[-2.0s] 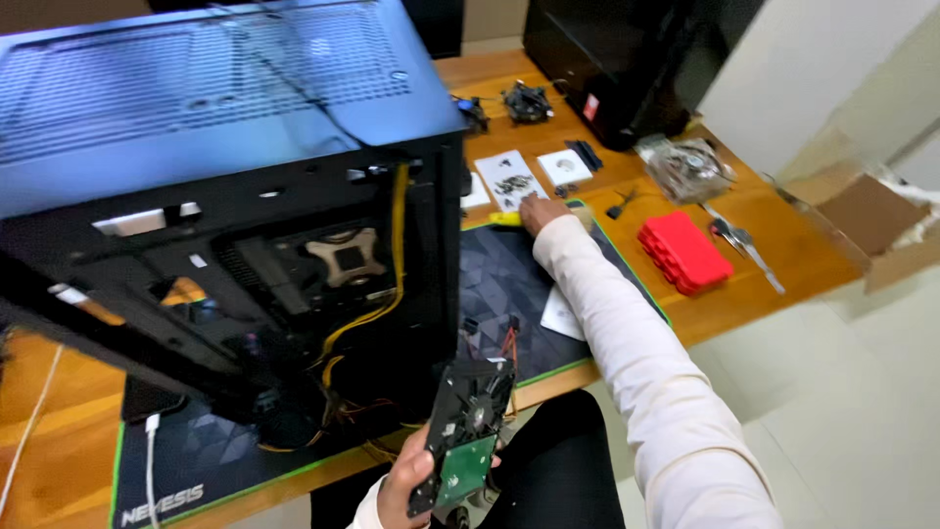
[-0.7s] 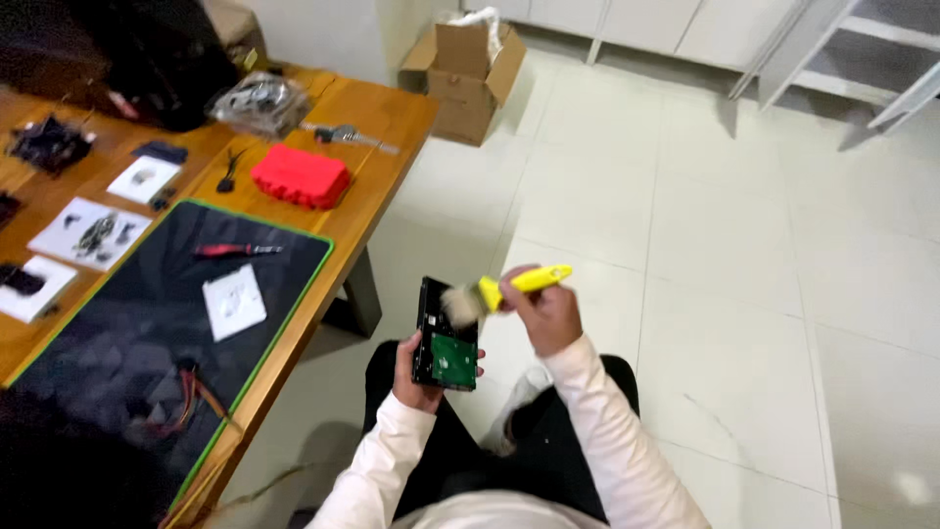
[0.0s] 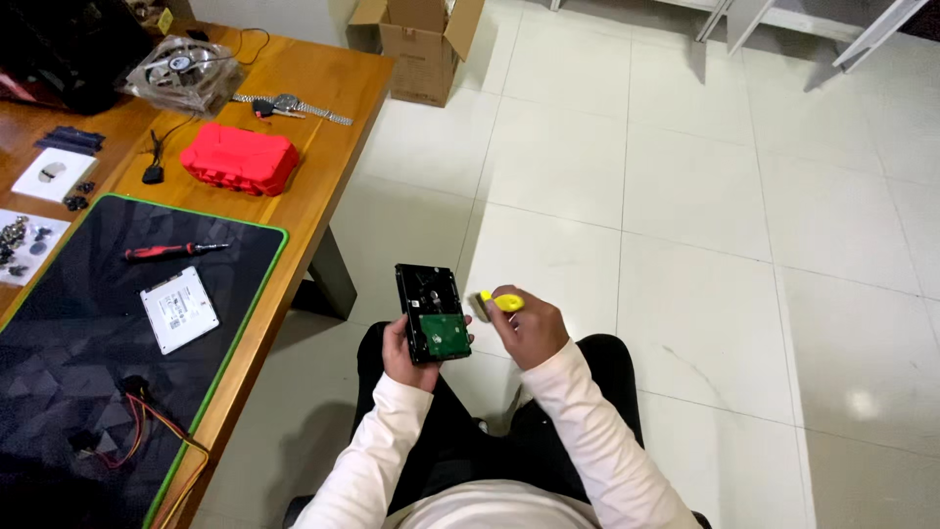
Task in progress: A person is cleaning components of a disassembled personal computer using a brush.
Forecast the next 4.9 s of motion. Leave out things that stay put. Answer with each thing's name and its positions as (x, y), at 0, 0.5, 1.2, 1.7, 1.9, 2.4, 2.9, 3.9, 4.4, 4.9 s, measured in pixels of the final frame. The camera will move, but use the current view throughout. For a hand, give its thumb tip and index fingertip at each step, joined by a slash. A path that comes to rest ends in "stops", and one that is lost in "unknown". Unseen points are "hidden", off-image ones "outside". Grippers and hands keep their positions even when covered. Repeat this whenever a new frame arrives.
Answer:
hard disk drive with green circuit board: (433, 313) (425, 311) (413, 324) (422, 330) (418, 324) (450, 323) (457, 327) (463, 310) (465, 305) (466, 296)
yellow-handled paintbrush: (495, 303) (485, 321) (464, 367) (466, 378) (454, 379) (486, 301) (493, 287) (537, 264) (522, 254) (536, 239)
left hand: (405, 315)/(431, 302) (401, 310)/(428, 297) (387, 313)/(417, 306) (394, 323)/(426, 321) (390, 320)/(427, 315) (419, 305)/(458, 308) (433, 303)/(469, 309) (434, 304)/(479, 301) (438, 292)/(485, 297) (440, 283)/(483, 283)
right hand: (485, 308)/(491, 306) (480, 320)/(481, 323) (465, 369)/(460, 355) (455, 389)/(452, 374) (459, 383)/(452, 364) (486, 293)/(482, 297) (505, 271)/(496, 273) (512, 268)/(506, 245) (504, 258)/(495, 242) (520, 237)/(510, 223)

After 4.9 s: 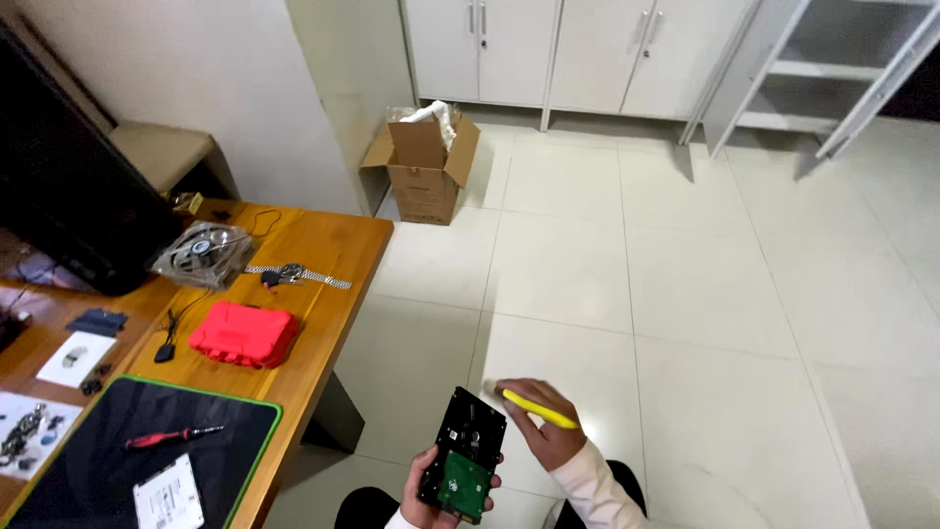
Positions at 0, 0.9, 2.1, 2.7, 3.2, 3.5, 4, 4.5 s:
hard disk drive with green circuit board: (464, 456) (462, 453) (480, 435) (452, 427) (455, 437) (443, 444) (448, 430) (456, 433)
yellow-handled paintbrush: (526, 404) (500, 417) (516, 377) (538, 362) (526, 347) (528, 362) (497, 385) (483, 395)
left hand: (436, 445)/(482, 437) (433, 442)/(477, 435) (486, 483)/(451, 401) (462, 472)/(423, 395) (458, 485)/(435, 398) (426, 467)/(436, 392) (415, 430)/(473, 414) (425, 421)/(473, 411)
right hand: (510, 402)/(499, 388) (485, 422)/(471, 408) (504, 387)/(497, 365) (517, 370)/(511, 372) (502, 357)/(495, 350) (503, 363)/(495, 349) (480, 384)/(471, 368) (461, 410)/(448, 390)

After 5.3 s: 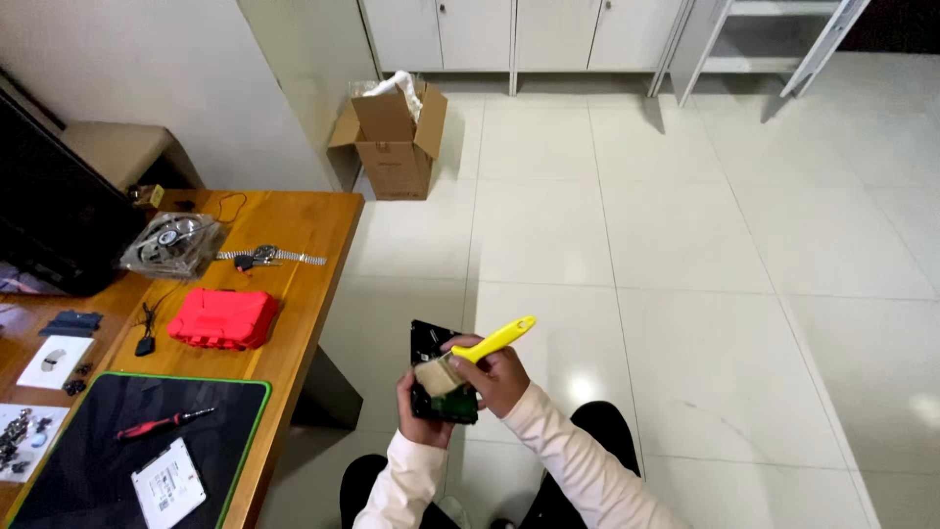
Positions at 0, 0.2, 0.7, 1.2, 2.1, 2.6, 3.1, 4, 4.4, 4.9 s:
hard disk drive with green circuit board: (442, 375) (435, 371) (429, 367) (423, 360) (427, 356) (452, 378) (438, 354) (437, 356) (445, 354) (476, 375)
yellow-handled paintbrush: (472, 354) (477, 352) (474, 354) (482, 351) (526, 360) (526, 320) (495, 405) (517, 359) (514, 355) (507, 360)
left hand: (414, 371)/(452, 358) (413, 370)/(441, 349) (403, 371)/(435, 352) (388, 364)/(417, 347) (419, 364)/(406, 345) (445, 383)/(429, 343) (436, 362)/(434, 361) (437, 362)/(436, 360) (451, 358)/(424, 348) (482, 384)/(460, 352)
right hand: (453, 362)/(442, 354) (459, 352)/(454, 346) (450, 360)/(444, 358) (465, 354)/(458, 353) (507, 354)/(499, 336) (503, 323)/(494, 317) (476, 399)/(465, 385) (503, 353)/(494, 339) (492, 362)/(484, 348) (492, 351)/(483, 335)

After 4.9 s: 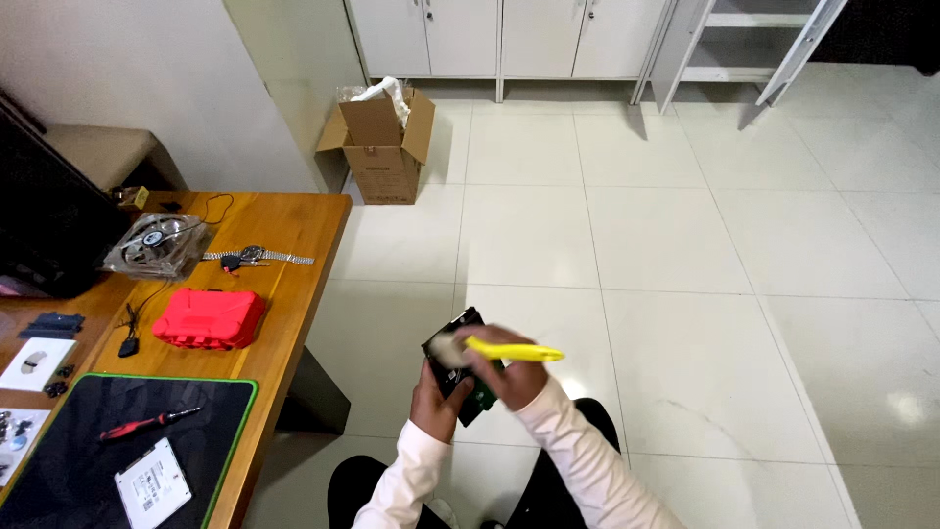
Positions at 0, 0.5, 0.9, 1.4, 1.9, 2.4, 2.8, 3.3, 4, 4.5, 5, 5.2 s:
hard disk drive with green circuit board: (463, 369) (460, 352) (459, 354) (452, 346) (434, 356) (449, 365) (459, 382) (447, 371) (446, 385) (447, 390) (454, 377) (447, 368)
yellow-handled paintbrush: (492, 351) (516, 317) (541, 300) (503, 356) (485, 357) (479, 362) (477, 316) (511, 294) (514, 289) (496, 301) (508, 314) (506, 315)
left hand: (469, 378)/(447, 347) (441, 377)/(446, 351) (441, 368)/(443, 356) (425, 347)/(424, 322) (393, 342)/(430, 321) (401, 337)/(438, 318) (418, 345)/(454, 332) (418, 354)/(431, 321) (462, 412)/(442, 328) (462, 406)/(446, 330) (482, 403)/(439, 324) (477, 399)/(427, 320)
right hand: (477, 342)/(469, 327) (498, 320)/(485, 312) (520, 309)/(513, 313) (475, 352)/(479, 370) (472, 354)/(474, 378) (455, 371)/(451, 357) (456, 319)/(447, 303) (488, 297)/(477, 290) (491, 300)/(486, 294) (486, 304)/(479, 313) (485, 320)/(477, 323) (486, 325)/(483, 331)

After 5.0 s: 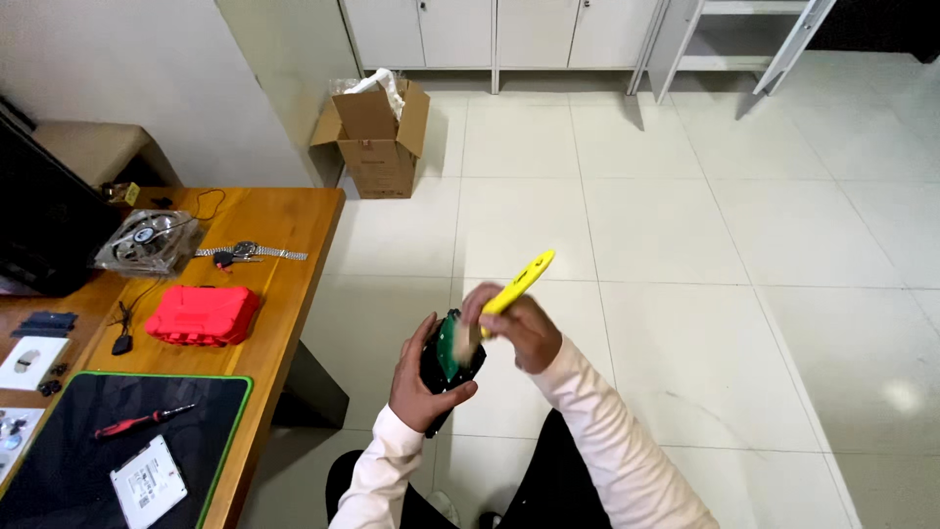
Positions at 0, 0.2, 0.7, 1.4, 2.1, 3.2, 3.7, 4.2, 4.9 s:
hard disk drive with green circuit board: (448, 366) (441, 357) (460, 363) (455, 363) (451, 350) (421, 362) (403, 351) (410, 345) (409, 345)
yellow-handled paintbrush: (501, 303) (499, 303) (477, 323) (478, 338) (500, 327) (511, 311) (503, 334) (495, 342) (504, 336)
left hand: (476, 392)/(432, 314) (471, 388)/(421, 310) (485, 397)/(429, 309) (476, 399)/(423, 310) (473, 386)/(425, 305) (375, 342)/(438, 315) (359, 335)/(398, 301) (372, 333)/(400, 309) (365, 336)/(412, 320)
right hand: (477, 308)/(469, 312) (478, 314)/(475, 320) (466, 336)/(461, 342) (468, 353)/(458, 357) (484, 335)/(469, 323) (496, 306)/(486, 306) (482, 333)/(478, 346) (472, 354)/(465, 344) (487, 338)/(479, 330)

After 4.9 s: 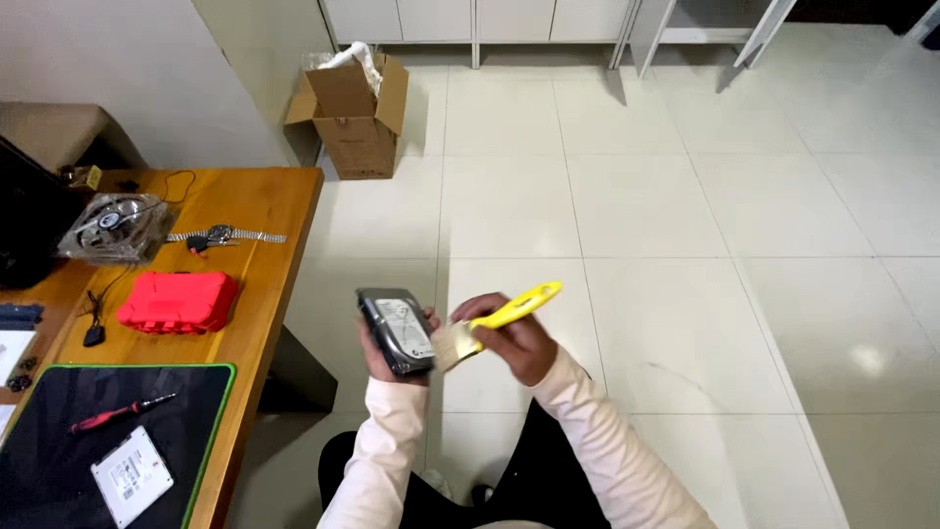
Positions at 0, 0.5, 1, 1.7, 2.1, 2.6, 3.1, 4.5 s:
hard disk drive with green circuit board: (397, 332) (435, 340) (444, 353) (449, 349) (453, 354) (469, 357) (461, 359) (454, 343)
yellow-handled paintbrush: (493, 320) (476, 341) (485, 299) (527, 282) (522, 289) (504, 284) (516, 285) (498, 319)
left hand: (351, 324)/(399, 307) (415, 315)/(458, 312) (422, 326)/(453, 333) (478, 374)/(418, 297) (478, 385)/(437, 307) (483, 392)/(450, 316) (476, 402)/(454, 318) (476, 376)/(432, 299)
right hand: (476, 323)/(468, 315) (458, 346)/(450, 339) (463, 317)/(457, 309) (515, 275)/(505, 277) (505, 293)/(494, 291) (487, 286)/(477, 292) (505, 282)/(493, 282) (473, 322)/(481, 319)

